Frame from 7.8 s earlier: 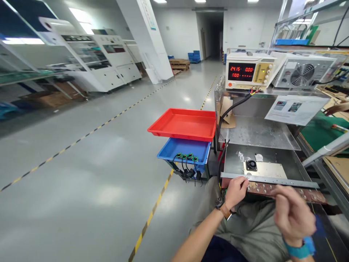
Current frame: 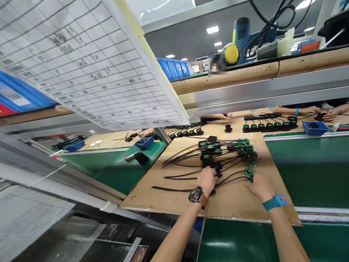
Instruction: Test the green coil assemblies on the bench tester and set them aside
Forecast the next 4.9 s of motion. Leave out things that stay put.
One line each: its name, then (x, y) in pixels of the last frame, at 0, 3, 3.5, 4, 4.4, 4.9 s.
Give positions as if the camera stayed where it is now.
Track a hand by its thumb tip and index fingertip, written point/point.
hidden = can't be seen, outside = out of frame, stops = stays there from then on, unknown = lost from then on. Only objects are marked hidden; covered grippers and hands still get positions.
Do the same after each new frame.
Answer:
right hand: (248, 182)/(253, 178) outside outside unknown

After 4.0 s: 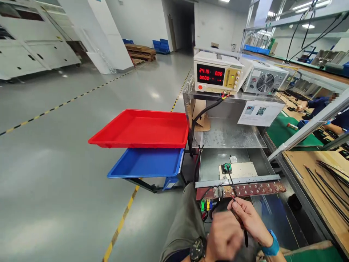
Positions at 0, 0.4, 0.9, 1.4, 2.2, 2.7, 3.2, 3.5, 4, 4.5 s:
green coil assembly with black box and cable: (238, 202) (240, 209) (239, 209) (244, 205) (246, 206) (246, 208) (241, 208) (242, 208) (244, 208) (246, 207)
left hand: (243, 229)/(243, 242) (222, 208)/(220, 214) (204, 208)/(205, 216) (202, 209)/(207, 203) (202, 207)/(206, 204) (201, 206)/(203, 204) (202, 206)/(202, 203) (202, 206)/(203, 202) (197, 205)/(201, 202) (199, 206)/(203, 203)
right hand: (232, 203)/(230, 212) (225, 214)/(224, 222) (208, 212)/(208, 219) (209, 204)/(208, 210) (209, 204)/(207, 208) (208, 205)/(206, 205) unknown

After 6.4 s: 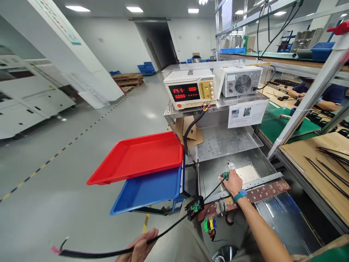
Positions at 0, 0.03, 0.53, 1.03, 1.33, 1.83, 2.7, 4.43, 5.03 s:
green coil assembly with black box and cable: (195, 207) (195, 208) (204, 216) (203, 217) (207, 218) (290, 233) (347, 212) outside outside
right hand: (222, 177)/(229, 175) (222, 177)/(229, 175) (222, 177)/(230, 175) (224, 174)/(230, 174) (238, 172)/(244, 172) outside outside outside unknown

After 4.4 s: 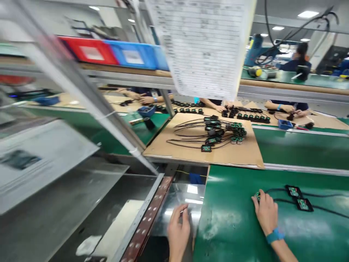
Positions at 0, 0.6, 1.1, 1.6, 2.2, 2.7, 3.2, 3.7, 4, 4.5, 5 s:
green coil assembly with black box and cable: (304, 205) (229, 236) outside outside outside (115, 254) outside outside outside outside outside
left hand: (185, 211)/(187, 206) (162, 246)/(163, 230) outside outside outside outside outside outside outside outside outside

